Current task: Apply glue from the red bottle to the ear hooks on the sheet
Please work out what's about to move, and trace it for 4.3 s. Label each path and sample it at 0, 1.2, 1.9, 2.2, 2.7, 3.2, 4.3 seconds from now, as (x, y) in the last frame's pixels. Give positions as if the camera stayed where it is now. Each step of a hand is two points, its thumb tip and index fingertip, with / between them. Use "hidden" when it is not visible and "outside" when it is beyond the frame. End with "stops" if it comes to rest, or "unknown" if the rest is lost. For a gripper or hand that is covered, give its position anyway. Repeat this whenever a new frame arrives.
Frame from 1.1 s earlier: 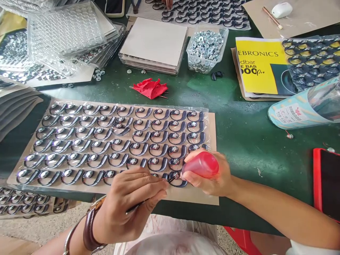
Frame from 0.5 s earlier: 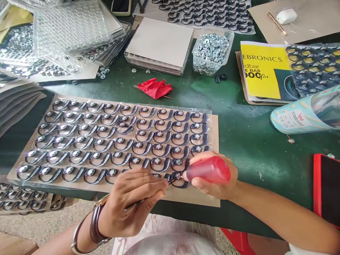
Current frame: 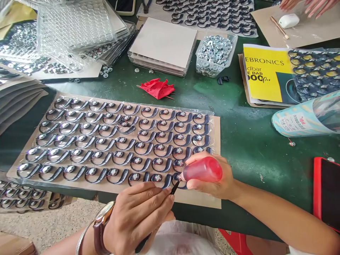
red glue bottle: (203, 170) (205, 147) (207, 146) (207, 145) (208, 146) (208, 153) (199, 131)
black tweezers: (158, 215) (167, 189) (165, 190) (165, 186) (164, 185) (157, 174) (169, 171)
left hand: (169, 213)/(176, 203) (174, 197)/(178, 185) (172, 192)/(178, 183) (171, 186)/(178, 180) (171, 182)/(180, 178) (162, 168)/(172, 167) (172, 181)/(176, 170)
right hand: (185, 187)/(189, 173) (187, 157)/(192, 154) (188, 155)/(193, 153) (191, 152)/(194, 153) (192, 152)/(195, 155) (190, 165)/(194, 153) (183, 138)/(187, 140)

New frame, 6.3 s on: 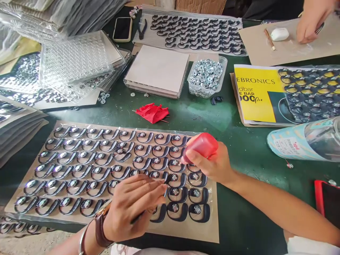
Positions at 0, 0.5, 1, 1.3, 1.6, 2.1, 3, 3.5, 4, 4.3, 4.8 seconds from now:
red glue bottle: (201, 148) (191, 150) (194, 146) (197, 146) (196, 146) (197, 147) (194, 131) (190, 134) (192, 130) stops
black tweezers: (150, 201) (162, 196) (162, 194) (163, 193) (163, 192) (157, 185) (159, 177) (164, 173) (163, 168) (162, 166) (160, 161)
left hand: (159, 195)/(168, 188) (169, 195)/(173, 185) (169, 195)/(173, 185) (169, 195)/(173, 184) (168, 193)/(173, 183) (161, 183)/(172, 177) (163, 179)/(172, 169) (169, 175)/(176, 166) (166, 168)/(176, 163) (163, 167)/(175, 161) (164, 160)/(173, 156)
right hand: (185, 156)/(188, 160) (177, 158)/(182, 157) (180, 151)/(182, 155) (181, 151)/(185, 154) (182, 151)/(185, 155) (183, 151)/(186, 156) (182, 133)/(184, 137) (177, 138)/(180, 137) (180, 134)/(183, 137) (179, 134)/(182, 137) (182, 132)/(186, 140)

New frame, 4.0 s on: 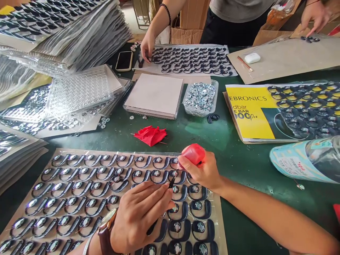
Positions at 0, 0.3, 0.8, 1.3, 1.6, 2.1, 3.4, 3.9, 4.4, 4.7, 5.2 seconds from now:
red glue bottle: (192, 155) (192, 155) (194, 156) (194, 157) (191, 161) (197, 153) (215, 135) (170, 122) (196, 128) (191, 143) (187, 144)
black tweezers: (162, 203) (161, 201) (159, 195) (153, 185) (152, 178) (149, 177) (143, 182) (149, 191) (155, 194) (158, 196) (166, 189)
left hand: (166, 203)/(176, 195) (163, 202)/(175, 194) (163, 192)/(173, 187) (161, 182)/(170, 182) (162, 177)/(169, 177) (153, 173)/(158, 175) (145, 179)/(163, 164) (143, 205)/(159, 185) unknown
right hand: (180, 160)/(183, 162) (179, 160)/(182, 162) (181, 159)/(186, 165) (181, 161)/(185, 167) (178, 166)/(182, 169) (186, 155)/(188, 163) (199, 137)/(206, 129) (158, 124)/(161, 123) (185, 125)/(187, 137) (180, 144)/(183, 151) (176, 147)/(179, 153)

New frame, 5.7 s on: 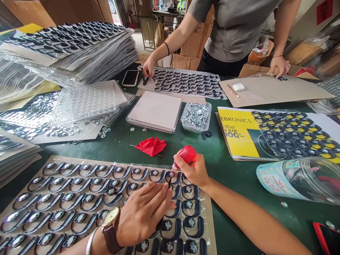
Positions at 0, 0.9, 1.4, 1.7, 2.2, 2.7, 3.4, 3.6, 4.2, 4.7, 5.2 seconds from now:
red glue bottle: (185, 156) (188, 154) (186, 155) (188, 154) (187, 155) (185, 157) (207, 161) (206, 162) (206, 160) (209, 158) (209, 157)
black tweezers: (164, 201) (164, 201) (162, 200) (159, 196) (154, 190) (149, 175) (186, 198) (191, 198) stops
left hand: (171, 205)/(174, 194) (171, 205)/(175, 194) (168, 202)/(174, 194) (165, 194)/(173, 189) (163, 189)/(170, 186) (158, 175)/(165, 175) (193, 210)/(194, 197) (199, 219)/(199, 203) (198, 214)/(199, 202) (199, 214)/(199, 200) (197, 209)/(198, 197)
right hand: (175, 157)/(177, 165) (179, 154)/(180, 164) (176, 156)/(178, 164) (179, 154)/(181, 168) (178, 156)/(181, 168) (176, 158)/(180, 166) (197, 163)/(197, 166) (195, 165)/(196, 167) (196, 162)/(197, 169) (199, 157)/(199, 168) (199, 157)/(200, 168)

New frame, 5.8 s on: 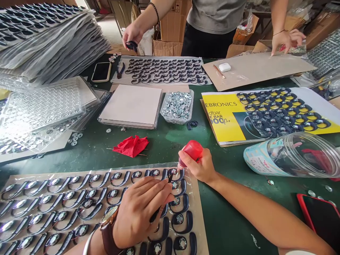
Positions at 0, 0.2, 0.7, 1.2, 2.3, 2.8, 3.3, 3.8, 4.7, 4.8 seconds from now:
red glue bottle: (191, 152) (189, 154) (196, 165) (190, 171) (194, 164) (193, 168) (205, 169) (198, 188) (196, 183) (196, 183)
black tweezers: (161, 198) (154, 192) (162, 217) (169, 214) (165, 219) (158, 215) (148, 207) (165, 254) stops
left hand: (167, 197)/(175, 191) (161, 186)/(169, 184) (167, 229)/(173, 214) (177, 235)/(179, 217) (171, 226)/(177, 214) (162, 212)/(173, 205) (162, 197)/(168, 199) outside/(177, 241) (173, 254)/(179, 237) (173, 254)/(179, 237)
right hand: (180, 154)/(183, 164) (178, 158)/(180, 165) (185, 170)/(186, 170) (177, 179)/(179, 176) (183, 166)/(186, 177) (181, 173)/(183, 178) (195, 171)/(194, 173) (185, 195)/(185, 189) (183, 189)/(184, 187) (182, 190)/(184, 189)

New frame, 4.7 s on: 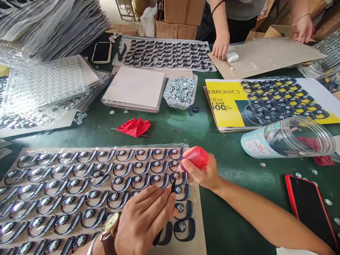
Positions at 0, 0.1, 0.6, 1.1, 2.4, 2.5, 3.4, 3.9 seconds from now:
red glue bottle: (194, 159) (194, 159) (198, 157) (194, 164) (200, 172) (198, 172) (198, 175) (206, 183)
black tweezers: (166, 208) (165, 208) (161, 202) (151, 188) (173, 234) (173, 234) (164, 223) (157, 249)
left hand: (172, 209)/(177, 199) (172, 209)/(177, 198) (165, 200)/(175, 194) (160, 183)/(169, 183) (180, 241)/(182, 224) (180, 240)/(182, 224) (167, 222)/(176, 217) (164, 240)/(174, 232)
right hand: (182, 163)/(183, 162) (181, 164)/(183, 164) (185, 159)/(187, 169) (181, 170)/(184, 170) (186, 177)/(187, 178) (185, 176)/(187, 179) (184, 180)/(187, 184) (190, 192)/(193, 191)

